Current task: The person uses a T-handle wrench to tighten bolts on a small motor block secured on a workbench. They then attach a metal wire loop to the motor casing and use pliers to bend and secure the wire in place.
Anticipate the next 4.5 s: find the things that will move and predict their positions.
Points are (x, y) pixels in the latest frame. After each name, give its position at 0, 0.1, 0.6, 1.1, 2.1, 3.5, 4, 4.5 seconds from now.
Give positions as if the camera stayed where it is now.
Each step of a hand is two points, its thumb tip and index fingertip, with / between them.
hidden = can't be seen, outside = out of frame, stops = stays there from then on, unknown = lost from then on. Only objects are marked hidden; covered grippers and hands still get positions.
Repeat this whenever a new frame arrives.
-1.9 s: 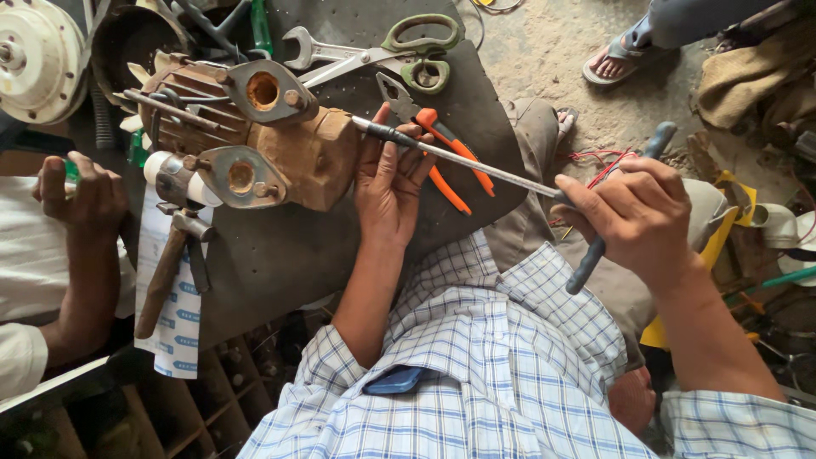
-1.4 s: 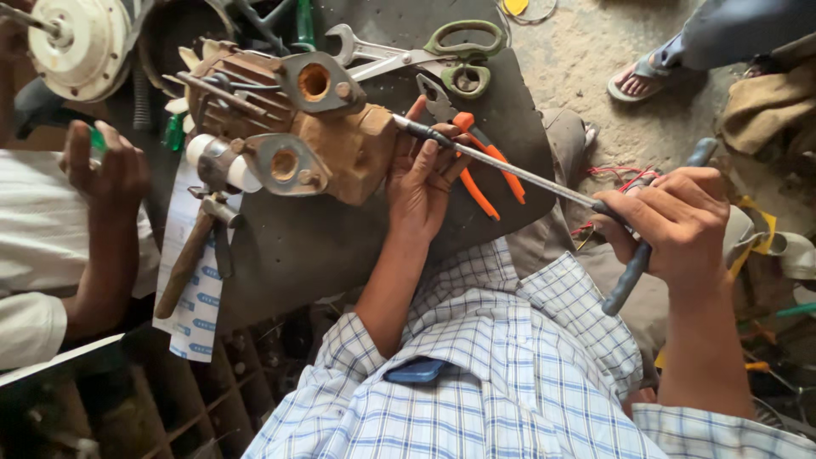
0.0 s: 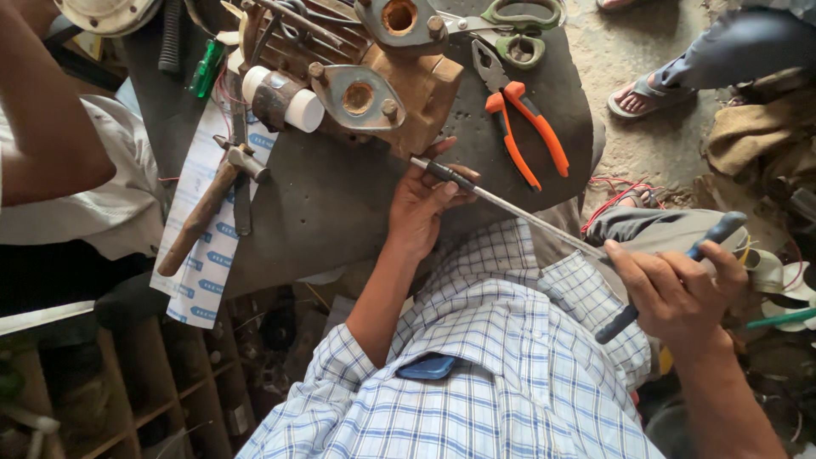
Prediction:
T-handle socket wrench: (561, 235) (561, 232) (546, 220) (568, 252) (596, 220) (623, 264) (588, 234) (584, 212)
left hand: (455, 186)/(449, 143) (456, 186)/(451, 144) (457, 190)/(456, 150) (457, 184)/(461, 151) (483, 139)/(486, 92) (501, 164)/(497, 134) (476, 157)/(466, 129) (470, 163)/(463, 132)
right hand: (628, 265)/(612, 246) (628, 264)/(611, 245) (610, 269)/(601, 249) (614, 253)/(607, 236) (677, 236)/(660, 218) (645, 267)/(648, 239) (626, 236)/(614, 218) (617, 228)/(607, 210)

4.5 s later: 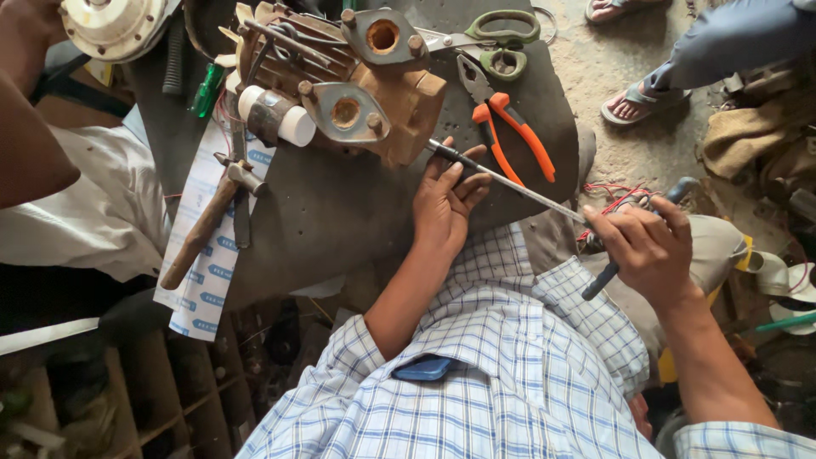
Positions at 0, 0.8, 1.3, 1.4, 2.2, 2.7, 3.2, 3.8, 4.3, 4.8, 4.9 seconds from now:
T-handle socket wrench: (548, 203) (580, 190) (514, 51) (459, 7) (387, 34) stops
rusty pump motor: (337, 79) (337, 79) (329, 80) (324, 80) (346, 72) (355, 152) (336, 204) (332, 210) (335, 212) (327, 219) (329, 219)
grey power cable: hidden hidden hidden hidden hidden (330, 121) (330, 121) (382, 199) (414, 125) (361, 114) (367, 114)
left hand: (456, 168)/(448, 139) (427, 146)/(419, 106) (411, 103)/(404, 48) (412, 106)/(396, 53) (398, 103)/(381, 58) (319, 238)/(269, 217) (238, 266)/(180, 248) (228, 268)/(184, 249) (233, 279)/(189, 258) (235, 290)/(193, 266) (237, 289)/(196, 265)
right hand: (599, 225)/(589, 208) (643, 207)/(634, 194) (568, 87)/(580, 71) (518, 32)/(516, 14) (459, 54)/(447, 73) (409, 251)/(406, 206) (405, 275)/(389, 245) (421, 130)/(406, 135) (421, 122)/(421, 116) (331, 126)/(311, 98) (342, 128)/(327, 110)

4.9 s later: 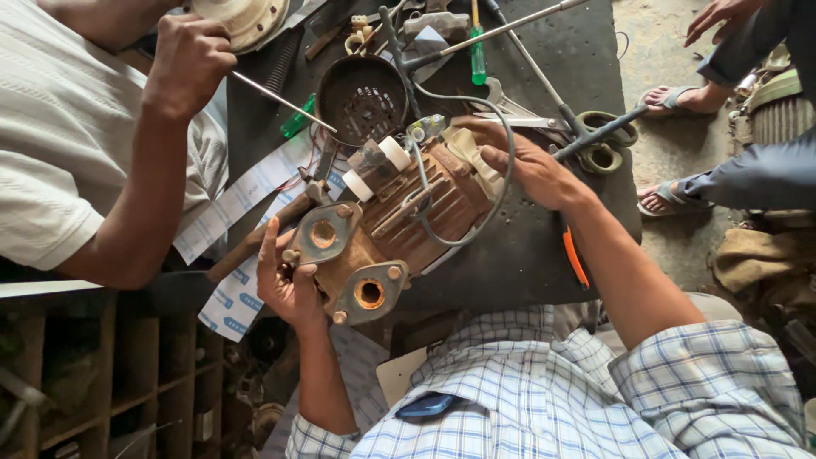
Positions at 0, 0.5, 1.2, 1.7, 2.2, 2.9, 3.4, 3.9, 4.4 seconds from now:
rusty pump motor: (398, 219) (397, 217) (393, 213) (395, 215) (402, 220) (398, 215) (398, 215) (404, 204) (400, 202)
left hand: (313, 262)/(270, 224) (312, 262)/(270, 224) (310, 262)/(268, 223) (313, 260)/(273, 221) (316, 267)/(274, 223) (316, 262)/(276, 221) (314, 259)/(273, 221) (297, 255)/(289, 200) (297, 250)/(310, 204)
right hand: (477, 151)/(456, 127) (488, 157)/(468, 141) (481, 144)/(471, 130) (501, 194)/(469, 135) (482, 147)/(487, 145) (492, 161)/(475, 144) (486, 148)/(475, 136) (491, 132)/(496, 138) (508, 162)/(479, 119)

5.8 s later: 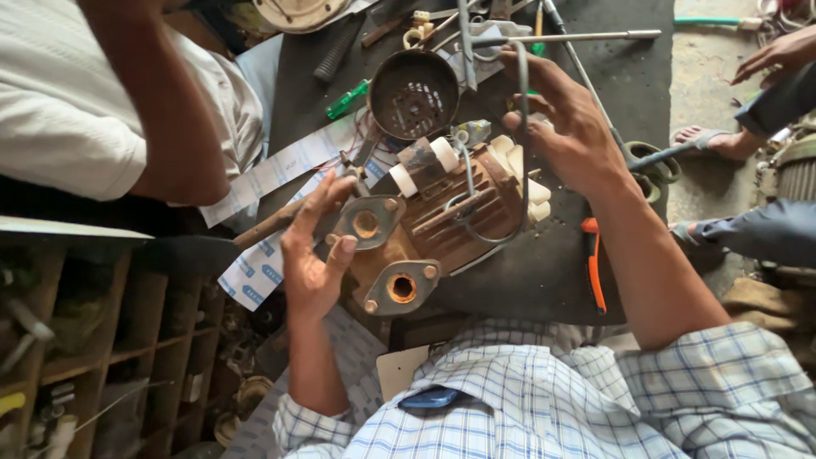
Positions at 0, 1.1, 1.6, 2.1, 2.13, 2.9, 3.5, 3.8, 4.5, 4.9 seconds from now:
rusty pump motor: (431, 223) (420, 232) (422, 233) (428, 231) (429, 230) (430, 216) (413, 213) (409, 233) (412, 219) (412, 219)
round dark metal fan cover: (413, 96) (413, 96) (413, 96) (405, 78) (406, 80) (430, 92) (560, 138) (572, 146) (607, 248) (591, 285)
grey power cable: (524, 134) (528, 150) (459, 146) (362, 150) stops
left hand: (356, 238)/(328, 171) (342, 207)/(311, 159) (337, 212)/(316, 165) (426, 287)/(400, 213) (431, 285)/(405, 213) (371, 221)/(363, 181) (339, 184)/(349, 153) (356, 207)/(342, 172) (609, 335)/(526, 199) (559, 300)/(522, 219)
right hand: (512, 123)/(505, 54) (511, 188)/(501, 159) (447, 170)/(446, 114) (387, 147)/(382, 136) (391, 142)/(384, 134) (472, 94)/(459, 83) (595, 89)/(587, 104) (625, 105)/(614, 115) (663, 269)/(652, 258) (659, 316)/(666, 274)

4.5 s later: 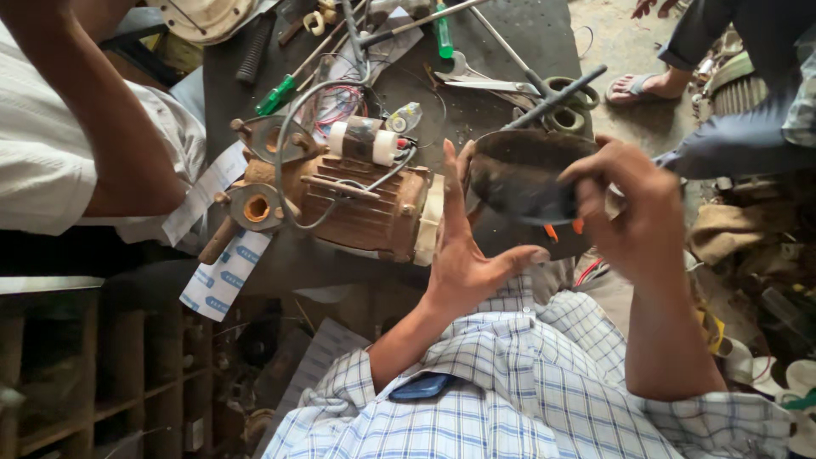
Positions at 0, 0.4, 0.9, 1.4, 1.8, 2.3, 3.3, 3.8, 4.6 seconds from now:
round dark metal fan cover: (529, 176) (531, 217) (535, 219) (498, 214) (472, 212) (450, 208) (445, 195) (448, 191) (448, 201)
left hand: (543, 255)/(440, 147) (503, 239)/(463, 175) (491, 239)/(469, 206) (473, 257)/(475, 233) (452, 260)/(453, 239) (432, 258)/(437, 238) (440, 251)/(424, 226) (447, 253)/(426, 224) (460, 272)/(350, 250)
right hand: (584, 183)/(571, 174) (587, 226)/(580, 184) (575, 243)/(588, 173) (522, 240)/(530, 162) (487, 243)/(497, 157) (461, 239)/(471, 151) (444, 252)/(466, 144) (446, 250)/(472, 143) (449, 255)/(472, 149)

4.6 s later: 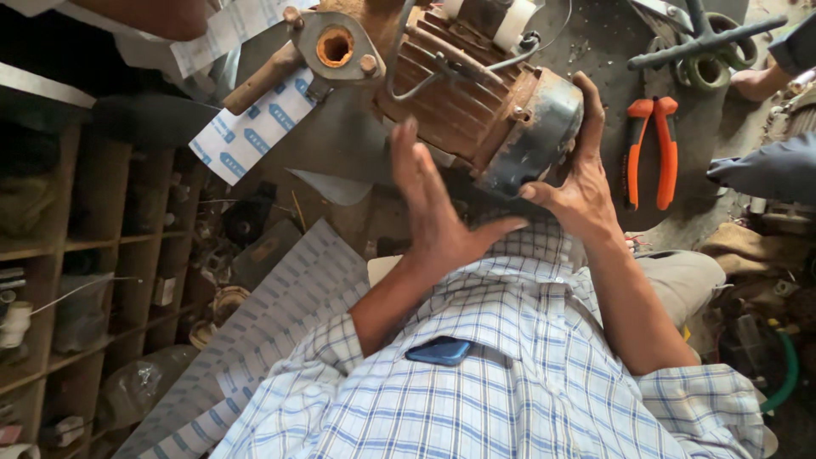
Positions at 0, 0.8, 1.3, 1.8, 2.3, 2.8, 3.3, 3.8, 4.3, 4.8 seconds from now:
orange-handled pliers: (651, 122) (651, 122) (651, 122) (646, 137) (564, 195) (611, 199) (555, 199) (576, 202) (564, 190) (607, 211)
left hand: (520, 220)/(417, 151) (533, 196)/(445, 126) (533, 195)/(449, 124) (531, 197)/(453, 119) (526, 203)/(445, 124) (522, 199)/(447, 127) (519, 204)/(447, 130) (518, 202)/(448, 128) (502, 193)/(441, 127) (472, 176)/(438, 130)
right hand: (520, 195)/(587, 81) (606, 100)/(604, 32) (576, 131)/(580, 63) (626, 176)/(667, 128) (563, 229)/(560, 192) (591, 229)/(574, 186) (562, 224)/(555, 192) (573, 219)/(554, 190) (573, 213)/(553, 188) (539, 221)/(547, 201)

